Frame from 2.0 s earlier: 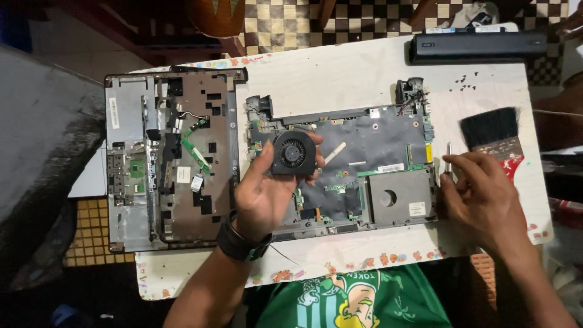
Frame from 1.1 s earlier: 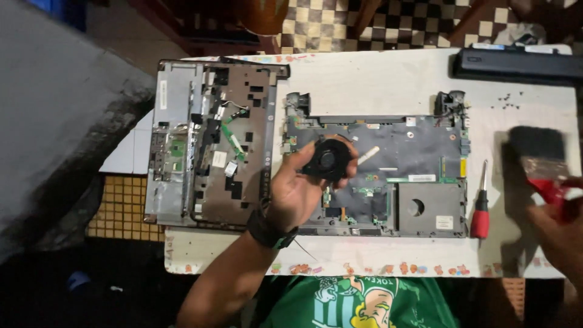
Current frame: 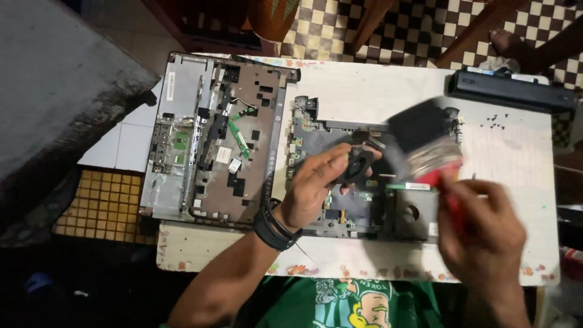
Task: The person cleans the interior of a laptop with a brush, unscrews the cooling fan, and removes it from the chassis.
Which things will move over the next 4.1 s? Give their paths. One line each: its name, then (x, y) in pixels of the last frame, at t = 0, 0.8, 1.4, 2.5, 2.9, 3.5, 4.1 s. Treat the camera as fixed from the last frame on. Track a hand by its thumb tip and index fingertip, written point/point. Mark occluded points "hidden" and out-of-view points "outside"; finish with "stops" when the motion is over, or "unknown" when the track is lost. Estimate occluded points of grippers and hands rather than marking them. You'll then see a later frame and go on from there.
black laptop cooling fan: (359, 165) (345, 160) (347, 159) (352, 163) (357, 169) (356, 168) (363, 170)
red-handled paintbrush: (434, 159) (400, 206) (394, 219) (473, 183) (423, 212) (448, 209) (433, 214)
left hand: (341, 158)/(375, 153) (329, 148)/(358, 143) (337, 144)/(328, 174) (341, 149)/(352, 161) (348, 157)/(357, 165) (346, 155)/(361, 146) (366, 176)/(370, 161)
right hand: (442, 198)/(446, 174) (422, 246)/(418, 214) (422, 255)/(412, 222) (483, 220)/(496, 191) (453, 250)/(441, 220) (470, 250)/(466, 219) (458, 252)/(454, 224)

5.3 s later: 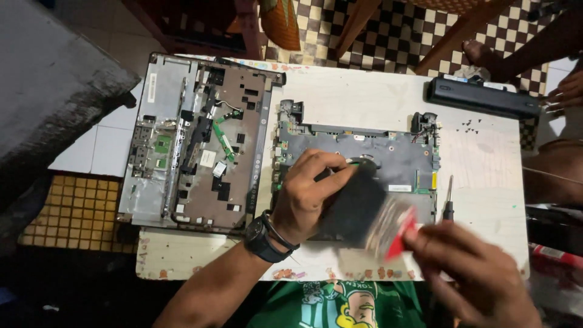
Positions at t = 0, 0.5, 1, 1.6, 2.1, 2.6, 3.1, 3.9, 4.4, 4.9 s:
black laptop cooling fan: (351, 169) (345, 168) (346, 170) (338, 169) (342, 166) (345, 164) (341, 162) (339, 149) (335, 147) (331, 149)
red-handled paintbrush: (387, 228) (408, 197) (402, 219) (409, 206) (449, 207) (431, 174) (396, 201) (423, 188) (385, 205) (433, 175)
left hand: (349, 180)/(353, 166) (335, 171)/(355, 163) (346, 170)/(351, 158) (338, 167)/(338, 161) (331, 169)/(336, 162) (340, 168)/(336, 163) (339, 166)/(336, 137) (332, 158)/(327, 141) (331, 158)/(326, 140) (333, 162)/(323, 146)
right hand: (423, 266)/(401, 227) (436, 235)/(430, 205) (435, 253)/(422, 221) (437, 238)/(425, 210) (471, 244)/(467, 213) (452, 218)/(445, 188) (430, 233)/(411, 204) (446, 226)/(442, 196) (421, 236)/(406, 211) (452, 216)/(451, 187)

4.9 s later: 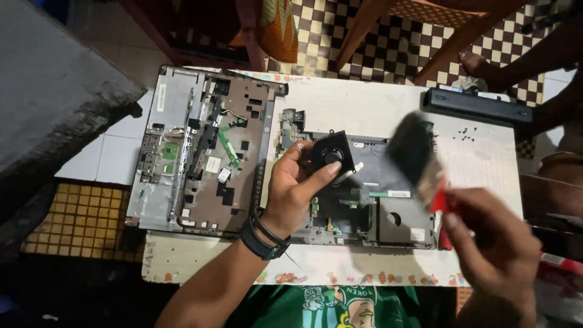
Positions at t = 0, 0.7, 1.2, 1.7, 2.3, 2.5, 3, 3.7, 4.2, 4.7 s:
black laptop cooling fan: (332, 155) (333, 156) (337, 160) (340, 168) (344, 172) (346, 175) (347, 179) (351, 177) (346, 172) (342, 170)
red-handled paintbrush: (430, 179) (365, 235) (453, 182) (413, 207) (412, 208) (408, 211) (495, 182) (434, 177) (452, 199) (414, 185)
left hand: (334, 167)/(324, 153) (334, 169)/(325, 137) (339, 170)/(334, 144) (348, 176)/(344, 155) (353, 182)/(351, 161) (351, 187)/(355, 167) (355, 187)/(356, 168) (358, 189)/(350, 170) (355, 182)/(351, 161) (350, 181)/(349, 151)
right hand: (448, 219)/(447, 192) (404, 259)/(382, 236) (465, 220)/(471, 192) (449, 244)/(435, 220) (452, 245)/(438, 201) (447, 246)/(429, 204) (505, 237)/(491, 202) (450, 219)/(469, 177) (456, 235)/(476, 198) (433, 219)/(445, 188)

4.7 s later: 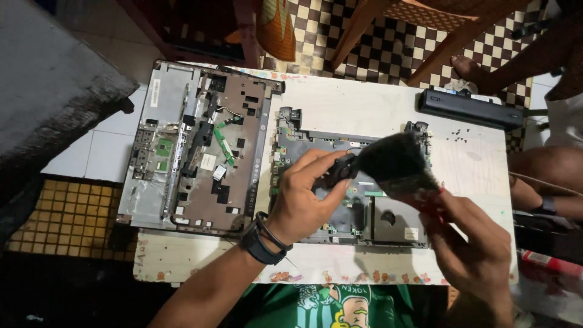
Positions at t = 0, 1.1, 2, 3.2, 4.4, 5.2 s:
black laptop cooling fan: (339, 170) (345, 175) (340, 167) (341, 172) (356, 188) (364, 197)
red-handled paintbrush: (410, 186) (408, 200) (512, 172) (475, 203) stops
red-handled screwdriver: (443, 213) (443, 213) (443, 213) (443, 213) (499, 198) (473, 208)
left hand: (347, 181)/(347, 152) (340, 190)/(352, 155) (342, 182)/(347, 159) (345, 178)/(344, 167) (343, 186)/(352, 172) (357, 198)/(364, 182)
right hand: (428, 220)/(440, 189) (427, 234)/(417, 210) (509, 208)/(504, 197) (463, 245)/(484, 219) (465, 220)/(462, 200) (384, 217)/(391, 209)

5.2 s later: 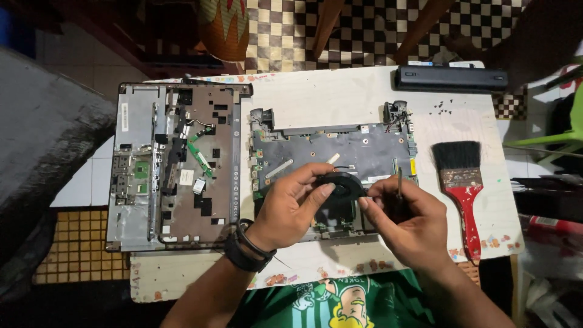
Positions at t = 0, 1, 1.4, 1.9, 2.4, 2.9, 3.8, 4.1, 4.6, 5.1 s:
black laptop cooling fan: (339, 187) (340, 186) (351, 185) (341, 184) (335, 189) (333, 193) (333, 210) (336, 215) (335, 223) (335, 224)
red-handled screwdriver: (399, 194) (389, 192) (396, 181) (389, 188) (379, 199) (373, 210) (413, 218) (420, 231) (409, 238) (406, 236)
left hand: (330, 189)/(337, 172) (331, 187)/(335, 171) (333, 200)/(346, 159) (341, 201)/(341, 157) (341, 208)/(343, 162) (337, 211)/(347, 172) (340, 224)/(340, 194) (342, 224)/(340, 198) (349, 241)/(339, 201) (347, 239)/(341, 203)
right hand: (363, 204)/(369, 195) (359, 204)/(367, 201) (374, 193)/(376, 194) (364, 197)/(363, 199) (356, 211)/(360, 214) (352, 219)/(352, 217) (408, 236)/(403, 192) (429, 251)/(423, 222) (413, 239)/(417, 228) (409, 239)/(412, 224)

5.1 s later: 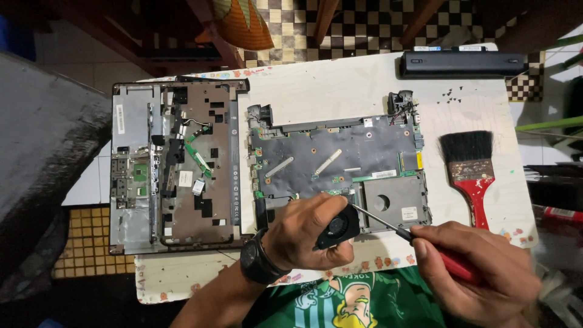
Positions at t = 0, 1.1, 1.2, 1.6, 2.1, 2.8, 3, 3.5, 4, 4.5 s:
red-handled screwdriver: (412, 239) (454, 241) (437, 238) (430, 232) (427, 229) (427, 227) (425, 218) (423, 220) stops
left hand: (350, 242)/(343, 204) (345, 227)/(343, 201) (347, 230)/(344, 202) (348, 232)/(344, 200) (348, 232)/(343, 199) (348, 226)/(351, 200) stops
right hand: (415, 241)/(418, 226) (448, 240)/(466, 231) (442, 240)/(458, 229) (445, 242)/(461, 226) (438, 237)/(455, 223) (472, 249)/(451, 221) (452, 232)/(478, 218) (455, 234)/(471, 209) (461, 236)/(460, 213) (457, 228)/(443, 202)

